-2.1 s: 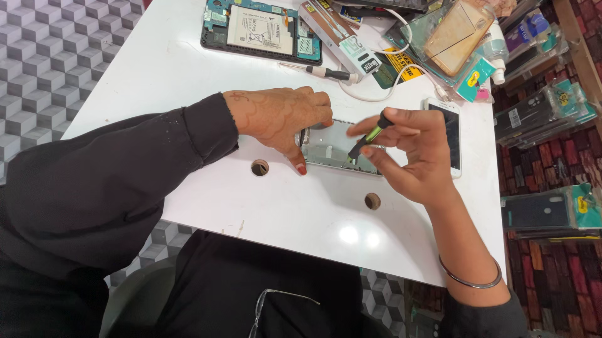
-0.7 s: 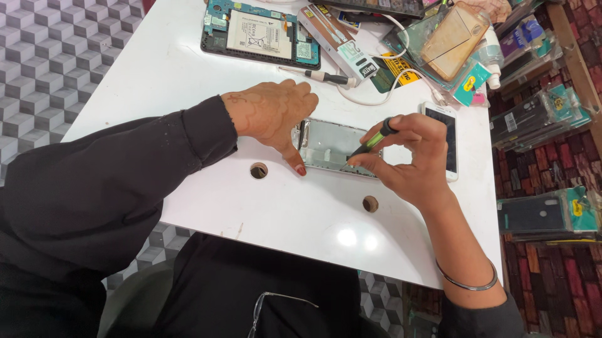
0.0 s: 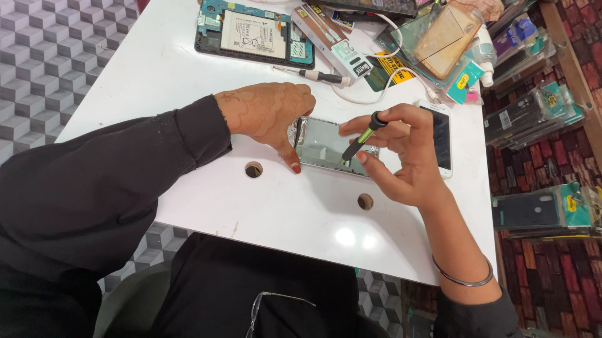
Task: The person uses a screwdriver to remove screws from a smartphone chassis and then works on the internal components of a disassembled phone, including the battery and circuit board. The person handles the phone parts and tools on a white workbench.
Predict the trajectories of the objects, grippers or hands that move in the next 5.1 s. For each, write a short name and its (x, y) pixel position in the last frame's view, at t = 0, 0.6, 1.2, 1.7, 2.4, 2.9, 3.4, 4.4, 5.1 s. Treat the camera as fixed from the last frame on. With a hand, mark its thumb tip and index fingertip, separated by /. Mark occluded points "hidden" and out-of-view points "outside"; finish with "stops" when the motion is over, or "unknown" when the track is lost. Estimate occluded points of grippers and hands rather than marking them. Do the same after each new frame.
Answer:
right hand: (361, 155)/(385, 122) (358, 145)/(386, 113) (356, 151)/(397, 118) (352, 154)/(398, 113) (364, 151)/(391, 122) (358, 154)/(394, 122) (362, 150)/(393, 119) (353, 145)/(392, 113) (357, 155)/(397, 123)

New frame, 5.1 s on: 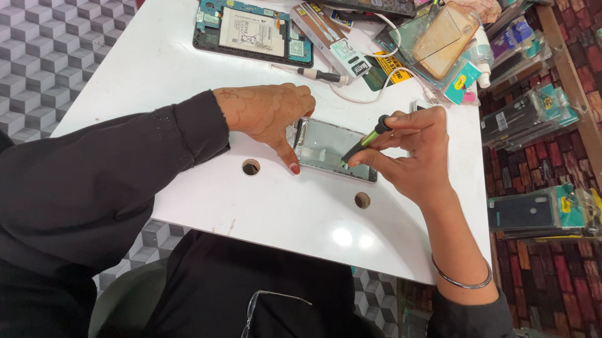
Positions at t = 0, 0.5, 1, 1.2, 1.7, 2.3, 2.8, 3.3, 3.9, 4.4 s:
green and black screwdriver: (365, 142) (364, 143) (366, 144) (367, 142) (365, 142) (366, 143) (361, 145) (353, 136) (363, 134) (356, 142)
right hand: (357, 154)/(398, 122) (367, 145)/(396, 123) (369, 144)/(397, 125) (364, 148)/(398, 121) (365, 149)/(394, 123) (362, 149)/(392, 124) (359, 154)/(386, 131) (351, 158)/(371, 109) (344, 156)/(387, 105) (351, 153)/(375, 125)

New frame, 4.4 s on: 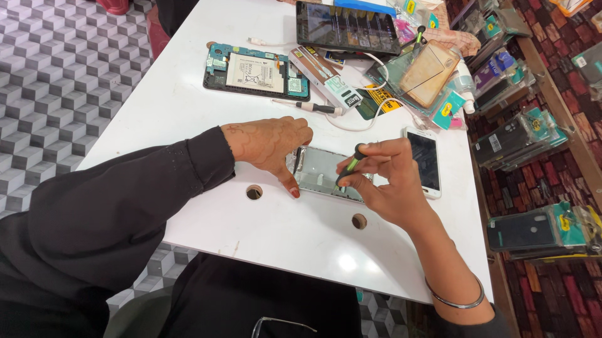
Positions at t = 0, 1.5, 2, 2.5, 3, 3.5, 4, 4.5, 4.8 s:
green and black screwdriver: (351, 166) (401, 105) (409, 35) (407, 37) (392, 97) (407, 136) (372, 160) (366, 161) (409, 122)
right hand: (347, 176)/(367, 151) (389, 106)/(387, 102) (405, 42)/(401, 40) (403, 41)/(402, 41) (384, 98)/(385, 103) (411, 133)/(440, 111) (376, 160)/(402, 134) (366, 162)/(383, 131) (405, 146)/(439, 101)

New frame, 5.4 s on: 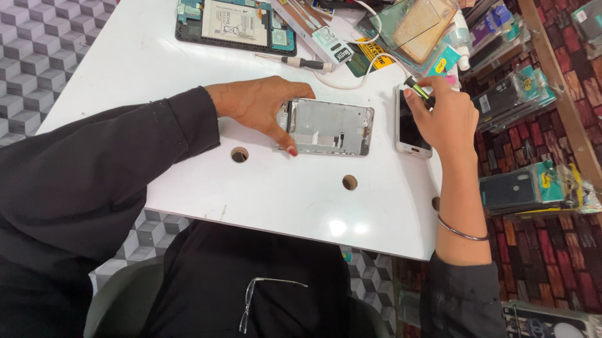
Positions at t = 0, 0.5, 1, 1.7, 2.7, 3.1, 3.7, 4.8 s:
green and black screwdriver: (425, 96) (427, 90) (369, 117) (435, 100) (454, 99) (456, 96) (455, 98) (443, 96)
silver smartphone chassis: (325, 128) (325, 126) (322, 119) (399, 76) (411, 91) (402, 92) stops
opened teal phone with white battery: (236, 23) (236, 23) (236, 23) (237, 24) (218, 39) (176, 44) (183, 92) (277, 139)
left hand: (289, 156)/(307, 110) (306, 135)/(302, 101) (279, 93)/(260, 38) (245, 60)/(216, 4) (246, 59)/outside (186, 68)/(150, 35) (174, 126)/(183, 67) (279, 177)/(313, 127)
right hand: (406, 94)/(423, 84) (399, 94)/(442, 81) (346, 159)/(349, 102) (402, 105)/(432, 83) (428, 93)/(457, 91) (430, 89)/(455, 88) (432, 88)/(454, 88) (419, 92)/(439, 87)

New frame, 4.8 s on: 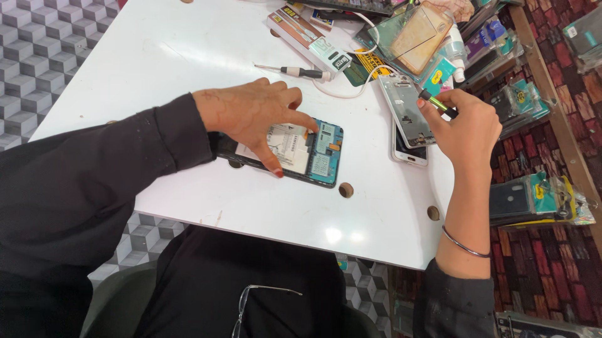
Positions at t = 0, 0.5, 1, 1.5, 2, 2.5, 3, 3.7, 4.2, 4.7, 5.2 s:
green and black screwdriver: (444, 107) (446, 106) (461, 92) (462, 93) (458, 95) (455, 96) (448, 97) (383, 113) (354, 126) (350, 133) (349, 134)
left hand: (279, 183)/(314, 134) (285, 183)/(310, 131) (288, 183)/(311, 125) (290, 179)/(321, 141) (291, 180)/(329, 143) (316, 157)/(335, 136) (313, 141)/(322, 139) (312, 135)/(318, 130) (310, 132)/(321, 124) (307, 133)/(311, 131) (299, 133)/(300, 138)
right hand: (420, 103)/(440, 98) (426, 97)/(443, 96) (451, 84)/(447, 92) (449, 80)/(447, 94) (442, 83)/(446, 103) (440, 85)/(444, 105) (433, 86)/(439, 105) (367, 115)/(378, 114) (340, 129)/(344, 119) (334, 136)/(340, 127) (334, 137)/(339, 129)

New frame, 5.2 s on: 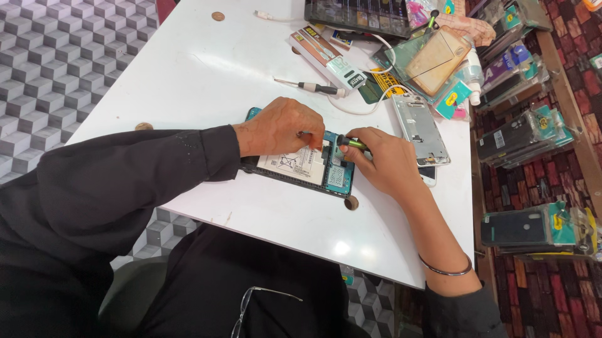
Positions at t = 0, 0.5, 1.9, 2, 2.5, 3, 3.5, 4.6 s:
left hand: (311, 141)/(311, 146) (317, 145)/(319, 140) (319, 141)/(325, 132) (318, 139)/(319, 136) (313, 141)/(317, 142) (303, 137)/(319, 146) (303, 133)/(326, 138) (326, 150)/(339, 123)
right hand: (343, 148)/(350, 140) (341, 151)/(349, 141) (351, 143)/(352, 139) (352, 143)/(352, 139) (351, 145)/(352, 140) (351, 145)/(351, 140) (350, 146)/(351, 139) (337, 159)/(347, 135)

